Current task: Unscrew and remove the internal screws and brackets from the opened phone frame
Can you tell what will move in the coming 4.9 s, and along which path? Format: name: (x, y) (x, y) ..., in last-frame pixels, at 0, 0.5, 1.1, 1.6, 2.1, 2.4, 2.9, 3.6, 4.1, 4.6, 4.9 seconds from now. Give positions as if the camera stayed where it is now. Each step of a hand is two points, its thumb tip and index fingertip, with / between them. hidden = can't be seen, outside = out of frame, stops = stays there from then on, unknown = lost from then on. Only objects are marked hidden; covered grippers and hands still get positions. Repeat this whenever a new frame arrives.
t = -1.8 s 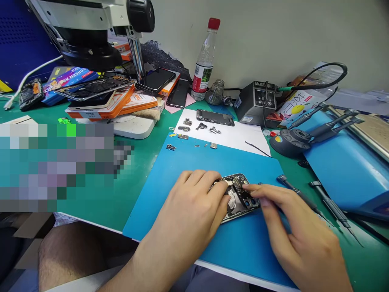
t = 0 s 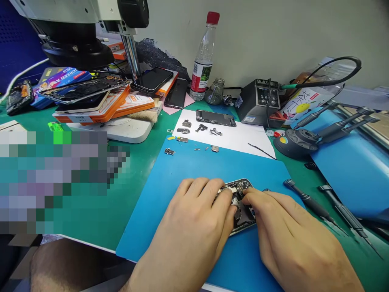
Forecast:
opened phone frame: (231, 208) (240, 210) (232, 209) stops
left hand: (234, 205)/(235, 200) (234, 205)/(233, 205) (233, 204)/(233, 202) (234, 203)/(233, 204) (234, 205)/(240, 191) (235, 205)/(239, 188) (231, 203)/(238, 191) (228, 203)/(237, 196) stops
right hand: (258, 211)/(241, 198) (275, 213)/(262, 199) (263, 205)/(243, 195) (262, 207)/(245, 195) (260, 207)/(245, 192) (261, 208)/(245, 193) (262, 210)/(242, 196) (261, 207)/(244, 194) (263, 206)/(241, 197) (267, 206)/(252, 193) (261, 205)/(242, 192)

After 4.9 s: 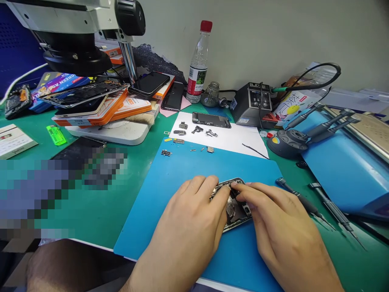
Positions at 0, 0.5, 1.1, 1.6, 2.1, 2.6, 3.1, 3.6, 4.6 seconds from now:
opened phone frame: (227, 206) (226, 206) (226, 207) (230, 206) (232, 207) (229, 206) (217, 214) stops
left hand: (222, 200)/(230, 191) (222, 200)/(232, 191) (221, 198)/(230, 193) (222, 201)/(232, 191) (224, 202)/(231, 187) (237, 210)/(235, 186) (186, 208)/(195, 197) (187, 207)/(195, 196) (190, 211)/(200, 199)
right hand: (253, 202)/(235, 189) (255, 203)/(235, 191) (252, 200)/(229, 191) (266, 203)/(243, 196) (265, 204)/(247, 197) (264, 209)/(248, 206) (238, 216)/(225, 211) (231, 212)/(220, 210) (234, 212)/(220, 209)

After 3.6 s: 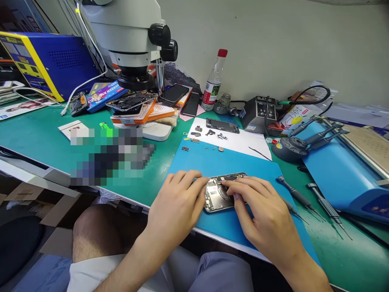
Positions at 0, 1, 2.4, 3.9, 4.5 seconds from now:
left hand: (204, 187)/(209, 181) (205, 192)/(212, 185) (203, 184)/(210, 183) (244, 223)/(222, 181) (226, 215)/(218, 190)
right hand: (236, 193)/(228, 190) (239, 193)/(228, 190) (253, 191)/(247, 185) (265, 175)/(255, 170) (220, 151)/(222, 141)

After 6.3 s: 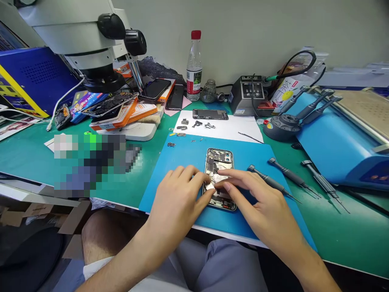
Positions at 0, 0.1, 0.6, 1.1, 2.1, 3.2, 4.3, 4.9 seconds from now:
left hand: (210, 187)/(208, 184) (209, 187)/(209, 184) (207, 187)/(209, 181) (205, 196)/(211, 188) (202, 198)/(210, 186) (202, 194)/(209, 188) (199, 190)/(211, 187) (200, 191)/(209, 188)
right hand: (227, 183)/(218, 173) (226, 183)/(217, 174) (225, 185)/(216, 178) (225, 188)/(215, 182) (226, 195)/(213, 185) (212, 173)/(215, 180) (219, 174)/(216, 180) (217, 172)/(215, 178)

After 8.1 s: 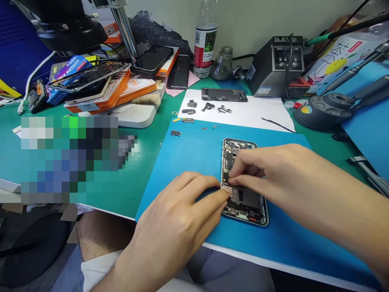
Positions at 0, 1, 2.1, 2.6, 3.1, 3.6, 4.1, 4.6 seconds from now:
gray precision screwdriver: (305, 143) (305, 143) (357, 172) (323, 175) (327, 154) (360, 121) (259, 96) (263, 101)
left hand: (223, 202)/(232, 194) (224, 202)/(238, 196) (232, 215)/(233, 196) (236, 215)/(233, 198) (233, 214)/(232, 201) (237, 217)/(234, 196) (232, 202)/(237, 194) (215, 194)/(230, 196)
right hand: (239, 172)/(239, 182) (243, 175)/(238, 184) (333, 164)/(317, 156) (311, 177)/(297, 165) (312, 157)/(302, 147) (318, 122)/(341, 84) (265, 89)/(257, 84) (270, 92)/(263, 88)

